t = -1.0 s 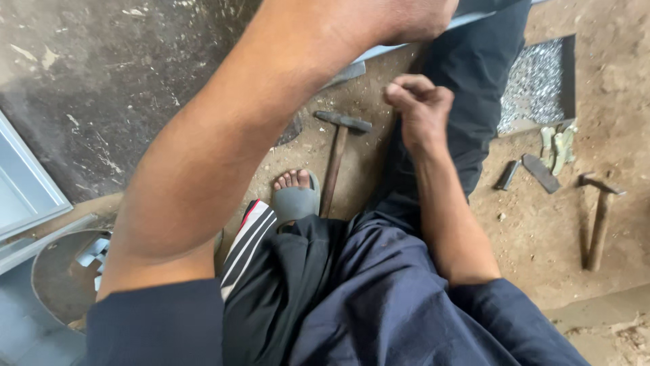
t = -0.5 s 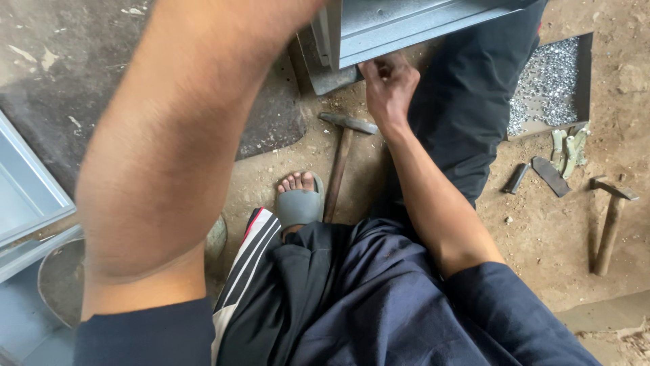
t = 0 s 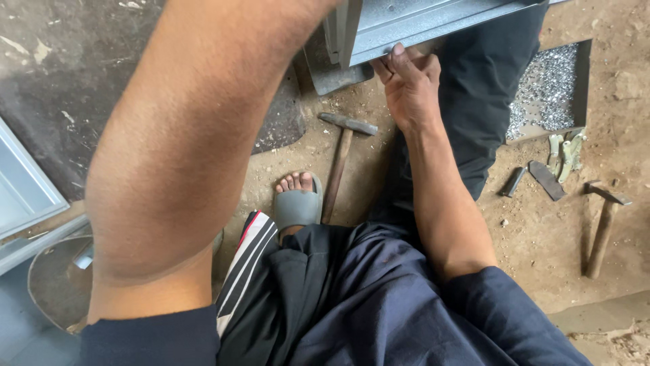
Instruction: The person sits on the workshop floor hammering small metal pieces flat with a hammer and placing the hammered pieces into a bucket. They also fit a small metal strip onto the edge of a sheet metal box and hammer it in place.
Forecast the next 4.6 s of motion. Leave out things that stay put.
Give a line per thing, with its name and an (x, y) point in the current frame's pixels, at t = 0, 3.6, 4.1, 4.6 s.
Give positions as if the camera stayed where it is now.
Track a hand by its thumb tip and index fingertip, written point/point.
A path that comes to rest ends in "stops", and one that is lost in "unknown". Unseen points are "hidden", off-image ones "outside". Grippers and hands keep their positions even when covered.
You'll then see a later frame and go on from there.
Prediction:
wooden-handled hammer: (342, 156) (394, 116) (393, 112) (387, 95)
open sheet metal box: (427, 22) hidden hidden outside
right hand: (401, 44)/(394, 42) (397, 125)/(399, 146) (395, 130)/(397, 146) (400, 118)/(398, 129)

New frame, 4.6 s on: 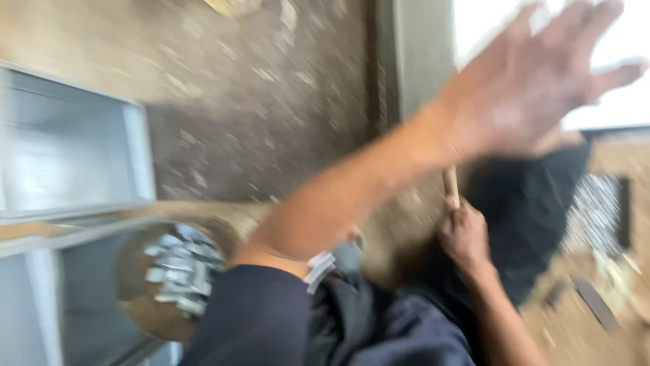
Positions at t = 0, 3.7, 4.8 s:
wooden-handled hammer: (450, 183) (429, 224) (415, 203)
open sheet metal box: (508, 61) (545, 123) outside
left hand: (564, 134)/(620, 69) (500, 123)/(568, 87) outside
right hand: (458, 204)/(454, 214) (415, 237)/(421, 256) (396, 220)/(403, 227)

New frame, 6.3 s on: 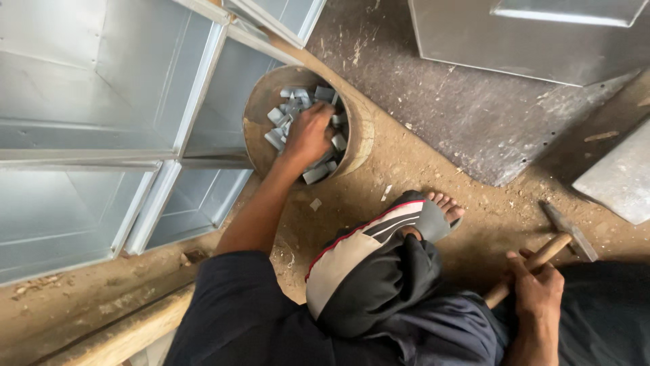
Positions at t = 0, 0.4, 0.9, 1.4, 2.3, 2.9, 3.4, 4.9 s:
wooden-handled hammer: (538, 258) (544, 274) stops
open sheet metal box: (528, 36) (528, 36) (528, 36) (528, 36) outside outside outside outside
small L-shaped metal strip: hidden (342, 102) (627, 206) (578, 232) (636, 230) outside outside outside
left hand: (331, 129)/(331, 110) (325, 101)/(325, 88) (641, 186)/(610, 198) (631, 200)/(623, 193) (629, 84)/outside outside outside outside
right hand: (514, 256)/(523, 253) (545, 236)/(571, 224) (618, 230)/outside (622, 242)/(588, 217) outside outside outside outside

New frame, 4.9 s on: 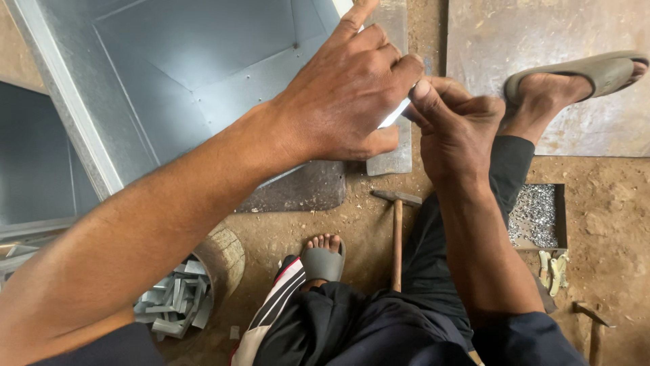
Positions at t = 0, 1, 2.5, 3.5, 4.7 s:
wooden-handled hammer: (397, 234) (397, 234) (405, 230) (382, 141) (385, 139)
open sheet metal box: (193, 86) (197, 70) (207, 61) (199, 82) (194, 78)
small L-shaped metal strip: (398, 110) hidden (371, 82) (377, 85) (378, 81)
left hand: (386, 114)/(398, 76) (389, 108)/(431, 49) (357, 97)/(415, 46) (360, 92)/(425, 16) (361, 97)/(428, 20)
right hand: (423, 88)/(415, 87) (420, 78)/(414, 77) (395, 240)/(397, 252) (393, 165)/(367, 184) (394, 162)/(366, 182)

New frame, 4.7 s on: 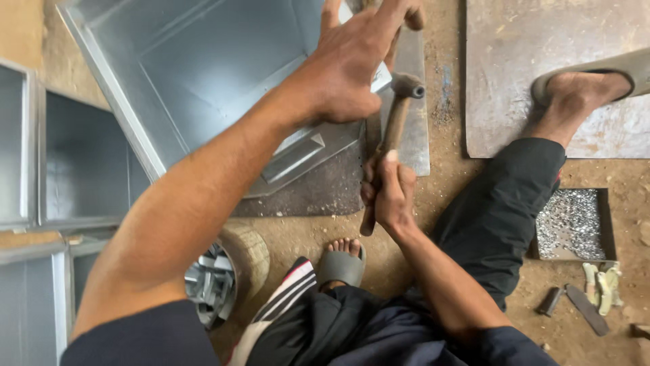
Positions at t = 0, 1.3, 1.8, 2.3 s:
wooden-handled hammer: (393, 134) (415, 241) stops
open sheet metal box: (218, 81) (257, 118) (305, 124) (289, 122)
small L-shaped metal strip: (381, 77) (397, 103) hidden hidden
right hand: (403, 157)/(378, 177) (375, 114)/(416, 135) (422, 159)/(428, 163) (405, 159)/(403, 159)

